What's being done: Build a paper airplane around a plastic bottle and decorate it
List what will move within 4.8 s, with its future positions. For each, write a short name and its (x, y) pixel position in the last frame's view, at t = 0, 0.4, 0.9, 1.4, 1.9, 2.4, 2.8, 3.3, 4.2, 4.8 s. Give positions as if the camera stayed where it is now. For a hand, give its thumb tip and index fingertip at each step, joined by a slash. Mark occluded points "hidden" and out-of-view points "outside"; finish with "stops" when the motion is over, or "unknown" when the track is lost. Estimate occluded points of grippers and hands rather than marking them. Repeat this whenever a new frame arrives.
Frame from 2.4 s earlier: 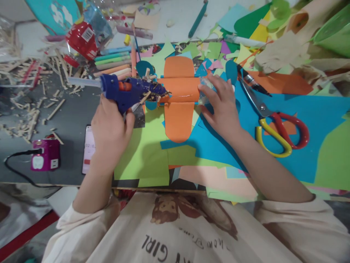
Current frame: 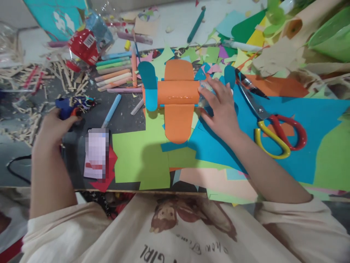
blue hot glue gun: (96, 102) (75, 103) (74, 107) stops
blue paper strip: (175, 146) (175, 146) (175, 146) (169, 150) (174, 154) (189, 90) (178, 93) (177, 96) stops
right hand: (198, 107)/(194, 89) (198, 108)/(194, 90) (195, 120)/(186, 115) (171, 148)/(173, 148) (172, 153)/(174, 155) (188, 92)/(180, 93) (173, 88)/(171, 92) (170, 92)/(167, 98) (186, 92)/(181, 91) (193, 90)/(184, 90)

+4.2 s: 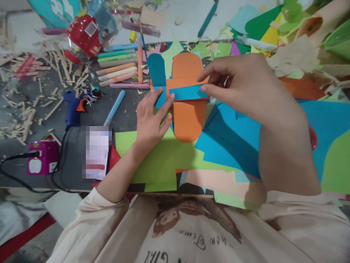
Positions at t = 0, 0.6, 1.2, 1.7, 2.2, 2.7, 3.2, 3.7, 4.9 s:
blue paper strip: (188, 93) (189, 93) (189, 93) (190, 94) (190, 96) (189, 101) stops
left hand: (171, 116)/(173, 97) (171, 116)/(174, 96) (169, 115)/(174, 96) (170, 115)/(169, 89) (185, 98)/(139, 59) (186, 100)/(136, 65) (186, 99)/(141, 63) (183, 99)/(141, 63) (179, 100)/(141, 67)
right hand: (199, 89)/(194, 88) (206, 88)/(196, 88) (207, 89)/(196, 87) (221, 70)/(214, 64) (191, 95)/(201, 75) (188, 98)/(200, 78) (187, 98)/(199, 79) (191, 98)/(198, 79) (204, 98)/(204, 78)

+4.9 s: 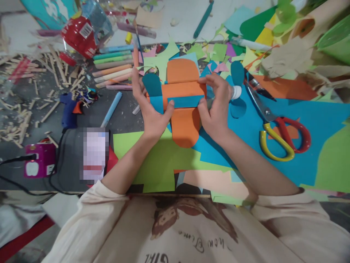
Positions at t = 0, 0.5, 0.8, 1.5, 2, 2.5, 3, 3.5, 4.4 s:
left hand: (175, 102)/(136, 70) (176, 103)/(136, 70) (173, 105)/(140, 71) (177, 105)/(138, 71) (173, 101)/(138, 70) (180, 103)/(137, 68) (180, 104)/(139, 69) (176, 102)/(135, 69) (170, 98)/(142, 68)
right hand: (200, 100)/(200, 80) (195, 100)/(198, 80) (198, 98)/(198, 80) (198, 97)/(201, 79) (205, 94)/(199, 79) (187, 99)/(195, 80) (192, 97)/(197, 79) (196, 98)/(202, 76) (206, 92)/(198, 81)

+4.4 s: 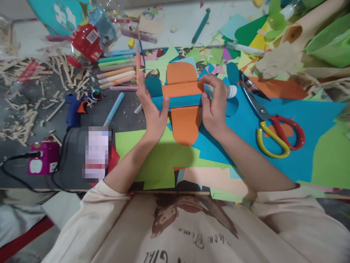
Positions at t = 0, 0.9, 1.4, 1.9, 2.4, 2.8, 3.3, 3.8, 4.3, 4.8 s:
orange paper and bottle airplane: (184, 95) (186, 84) (187, 78) (187, 78) (187, 78) (187, 78) (187, 78) (187, 85) (187, 91) (187, 93)
blue paper strip: (185, 101) (188, 79) (188, 79) (188, 79) (188, 79) (188, 79) (188, 79) (187, 93) (188, 101) (188, 103)
white-grey marker pen: (138, 109) (146, 96) (115, 56) (209, 135) (204, 132) (218, 122) (213, 121) (214, 121) (216, 122) (219, 117)
left hand: (170, 96)/(144, 69) (146, 96)/(145, 95) (116, 71)/(120, 73) (194, 137)/(192, 134) (171, 124)/(175, 119) (140, 103)/(140, 88) (166, 113)/(171, 101) (173, 119)/(175, 110) (179, 131)/(177, 115) (180, 133)/(180, 112)
right hand: (204, 91)/(196, 81) (211, 97)/(206, 71) (223, 78)/(216, 60) (193, 130)/(181, 125) (204, 122)/(187, 123) (232, 111)/(206, 110) (230, 109)/(199, 107) (227, 107)/(194, 121) (224, 107)/(198, 123) (228, 107)/(202, 110)

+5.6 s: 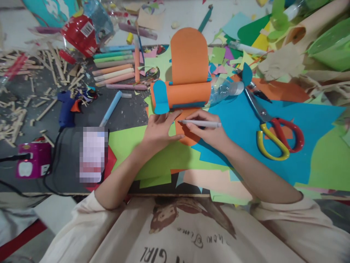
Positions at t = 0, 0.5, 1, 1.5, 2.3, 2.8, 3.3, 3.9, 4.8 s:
white-grey marker pen: (201, 123) (199, 124) (198, 124) (201, 123) (208, 122) (215, 119) (222, 115) (230, 121) (229, 125)
right hand: (185, 123)/(186, 124) (184, 125)/(183, 125) (184, 125)/(184, 127) (187, 124)/(189, 126) (194, 123)/(195, 126) (199, 121)/(202, 125) (205, 119)/(208, 122) (209, 120)/(210, 118) (207, 121)/(211, 126)

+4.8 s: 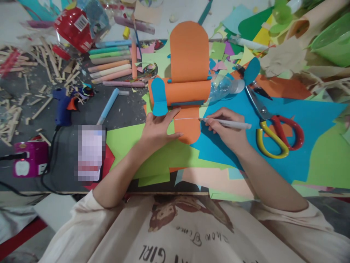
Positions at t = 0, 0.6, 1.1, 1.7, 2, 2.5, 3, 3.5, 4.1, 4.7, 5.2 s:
white-grey marker pen: (227, 123) (221, 128) (218, 130) (211, 137) (208, 140) (202, 146) (198, 149) (217, 121) (208, 120) (209, 127) (209, 118)
left hand: (179, 132)/(178, 110) (179, 132)/(177, 111) (180, 133)/(177, 111) (181, 133)/(177, 110) (180, 133)/(178, 110) (178, 139)/(178, 111) (176, 139)/(178, 111) (179, 140)/(179, 110) (180, 140)/(178, 106) (177, 132)/(180, 109) (179, 134)/(179, 108)
right hand: (205, 119)/(209, 124) (203, 123)/(204, 128) (200, 126)/(201, 130) (194, 132)/(195, 136) (192, 136)/(192, 140) (187, 142)/(188, 147) (183, 145)/(183, 150) (200, 119)/(198, 118) (198, 117)/(195, 115) (204, 125)/(192, 116) (197, 113)/(195, 116)

